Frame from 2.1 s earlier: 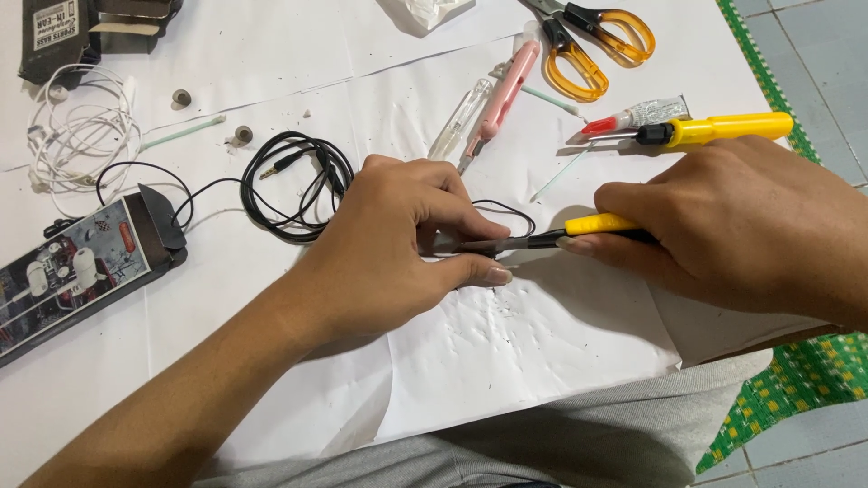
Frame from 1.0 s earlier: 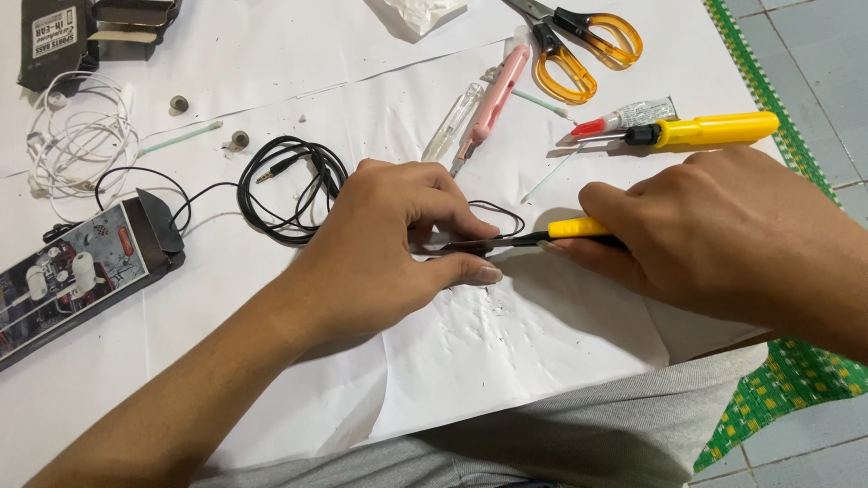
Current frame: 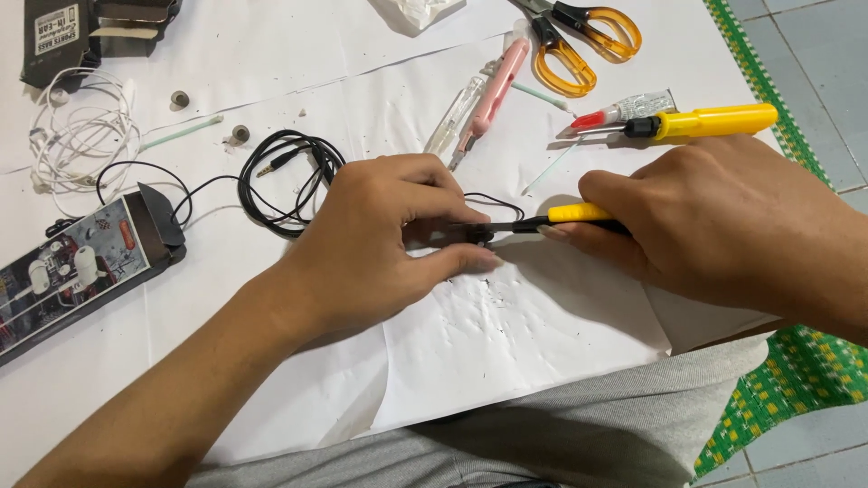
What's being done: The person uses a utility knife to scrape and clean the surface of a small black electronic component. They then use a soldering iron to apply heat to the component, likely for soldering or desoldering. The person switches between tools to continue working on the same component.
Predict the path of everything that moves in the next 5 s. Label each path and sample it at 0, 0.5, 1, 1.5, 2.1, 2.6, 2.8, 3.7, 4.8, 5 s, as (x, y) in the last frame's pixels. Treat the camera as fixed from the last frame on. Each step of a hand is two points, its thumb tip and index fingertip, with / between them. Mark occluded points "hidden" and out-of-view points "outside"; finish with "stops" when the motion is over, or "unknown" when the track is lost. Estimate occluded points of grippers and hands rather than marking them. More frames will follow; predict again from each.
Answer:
yellow and black utility knife: (568, 216) (569, 226) (569, 215) (568, 209) (612, 210) (594, 205) (584, 202) (562, 201) (558, 196) (555, 195)
left hand: (493, 268)/(492, 234) (503, 273)/(494, 236) (490, 266)/(498, 223) (487, 250)/(491, 222) (489, 253)/(490, 225) stops
right hand: (579, 234)/(629, 220) (581, 243)/(632, 225) (583, 234)/(625, 224) (576, 227)/(624, 227) (620, 234)/(666, 240) (607, 221)/(636, 219) (597, 218)/(630, 209) (567, 222)/(616, 199) (561, 225)/(596, 203) (559, 223)/(595, 200)

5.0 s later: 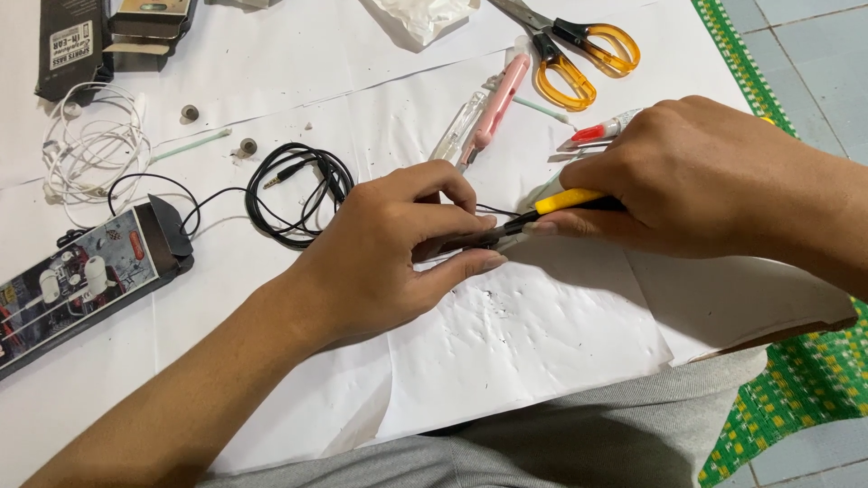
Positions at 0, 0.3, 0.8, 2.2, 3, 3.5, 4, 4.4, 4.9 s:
yellow and black utility knife: (555, 203) (554, 204) (557, 203) (572, 214) (546, 217) (564, 212) (545, 215) stops
left hand: (491, 262)/(494, 233) (493, 265)/(494, 236) (497, 265)/(497, 232) (488, 265)/(484, 247) (482, 262)/(481, 243) (487, 264)/(480, 248) (496, 269)/(481, 246) (506, 277)/(487, 238) (501, 272)/(497, 228)
right hand: (558, 230)/(593, 208) (560, 227)/(589, 204) (566, 224)/(598, 207) (587, 230)/(626, 208) (566, 231)/(594, 207) (577, 226)/(608, 209) (552, 233)/(601, 216) (553, 239)/(606, 216) (552, 237)/(614, 223)

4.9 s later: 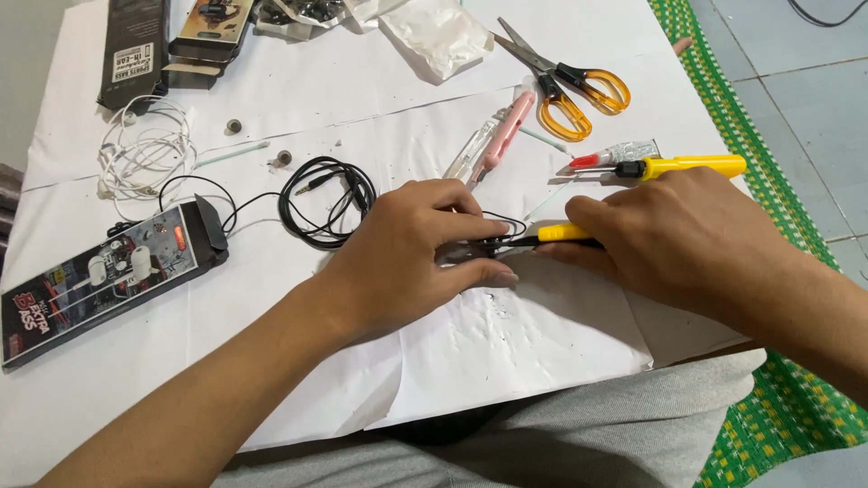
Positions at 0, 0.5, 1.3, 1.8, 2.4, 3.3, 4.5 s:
yellow and black utility knife: (556, 235) (556, 236) (559, 224) (558, 218) (646, 220) (589, 223) (585, 222)
left hand: (509, 277)/(508, 238) (500, 270)/(499, 246) (505, 263)/(507, 236) (500, 257)/(504, 235) (502, 257)/(504, 231) (510, 269)/(497, 248) (508, 269)/(498, 248)
right hand: (557, 251)/(614, 240) (572, 254)/(602, 239) (568, 244)/(592, 237) (564, 238)/(589, 239) (639, 241)/(671, 236) (594, 243)/(627, 240) (586, 241)/(619, 239)

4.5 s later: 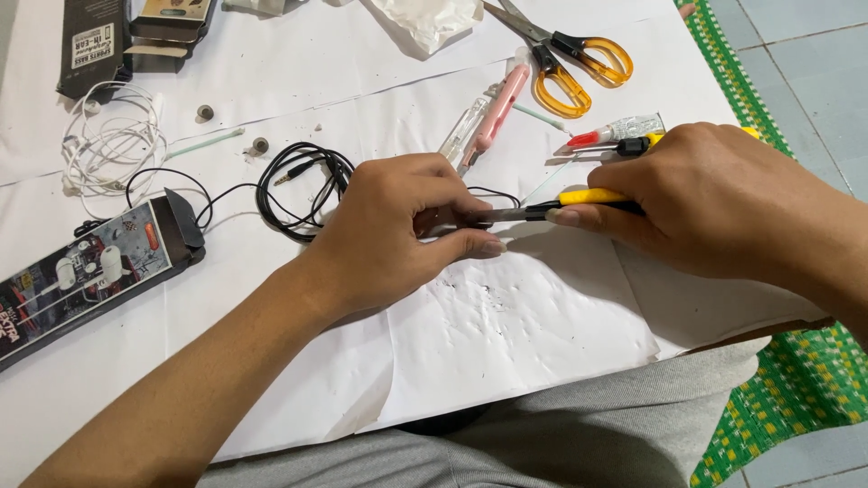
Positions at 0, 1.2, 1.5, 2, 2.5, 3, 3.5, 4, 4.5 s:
yellow and black utility knife: (579, 199) (564, 200) (549, 201) (599, 196) (563, 201) (552, 203) (546, 204) (539, 203) (537, 203)
left hand: (499, 250)/(488, 228) (500, 250)/(489, 224) (499, 247)/(489, 225) (497, 245)/(487, 226) (489, 246)/(483, 229) stops
right hand: (579, 219)/(614, 216) (568, 219)/(628, 208) (553, 225)/(598, 203) (611, 216)/(641, 193) (554, 222)/(617, 205) (541, 224)/(604, 204) (536, 226)/(600, 207) (535, 221)/(598, 208) (530, 218)/(591, 205)

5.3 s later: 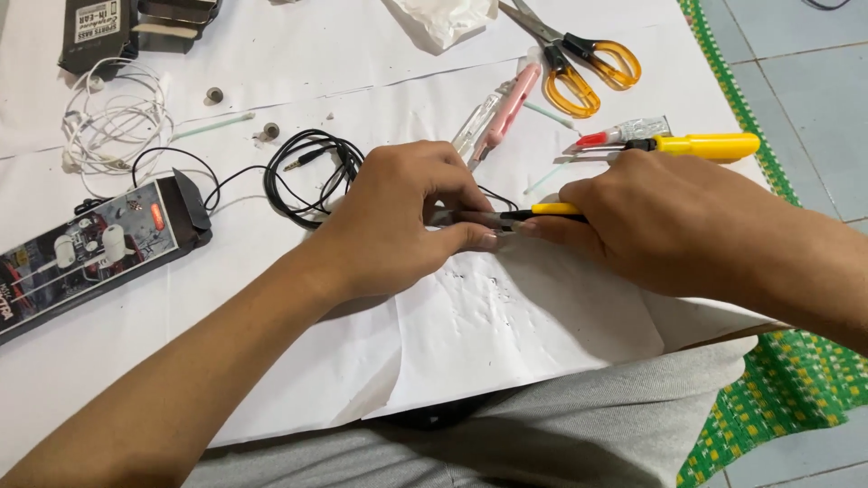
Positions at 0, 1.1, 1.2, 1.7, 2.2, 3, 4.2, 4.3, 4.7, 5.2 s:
yellow and black utility knife: (548, 210) (530, 110) (529, 113) (490, 111) (508, 133) (509, 128) (485, 141) (483, 135) (509, 106) (493, 126)
small black wired earbud: (477, 221) (442, 173) (444, 170) (449, 147) (455, 175) (452, 181) (451, 162) (447, 157) (440, 162) (448, 177)
left hand: (491, 242)/(489, 226) (457, 181)/(440, 164) (450, 182)/(439, 161) (448, 160)/(451, 132) (447, 211)/(448, 160) (470, 214)/(462, 168) (459, 188)/(458, 160) (461, 180)/(465, 156) (460, 202)/(444, 157) (471, 213)/(454, 172)
right hand: (540, 230)/(588, 246) (505, 149)/(508, 158) (510, 169)/(501, 158) (483, 154)/(483, 164) (494, 181)/(472, 180) (495, 189)/(482, 190) (470, 198)/(477, 208) (470, 190)/(469, 205) (487, 152)/(461, 146) (474, 181)/(469, 188)

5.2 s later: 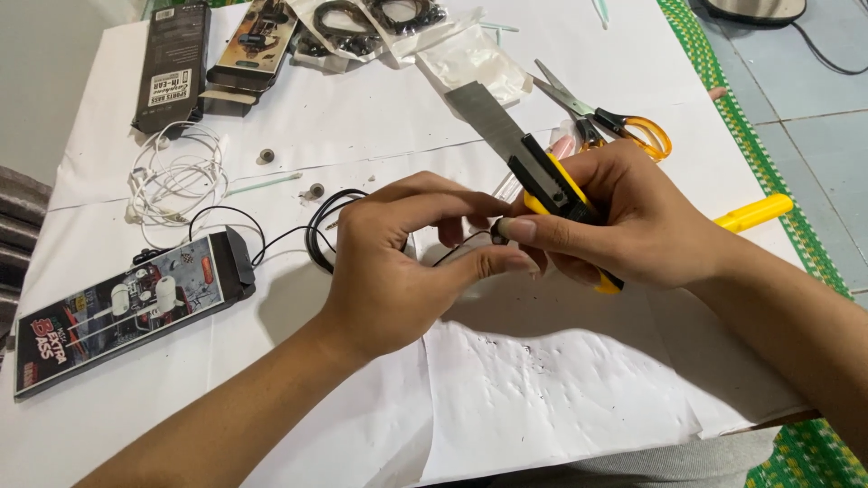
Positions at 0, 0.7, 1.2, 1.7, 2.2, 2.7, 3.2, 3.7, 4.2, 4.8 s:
yellow and black utility knife: (547, 184) (544, 183) (668, 182) (637, 253) (630, 250) (622, 248) (610, 255) (613, 262) (613, 262) (620, 262)
small black wired earbud: (500, 232) (493, 216) (496, 231) (506, 251) (508, 253) (503, 250) (506, 259) (510, 271) (514, 271) (523, 274)
left hand: (524, 269)/(509, 228) (499, 241)/(506, 208) (505, 251)/(498, 229) (507, 264)/(503, 245) (503, 260)/(506, 242) (499, 256)/(497, 245) (499, 262)/(500, 256) (503, 272)/(522, 258) (520, 287)/(528, 259) (514, 290)/(551, 273)
right hand: (526, 236)/(519, 241) (523, 235)/(508, 219) (651, 215)/(652, 202) (624, 263)/(633, 235) (632, 262)/(633, 240) (627, 255)/(627, 237) (609, 267)/(619, 243) (608, 260)/(623, 245) stops

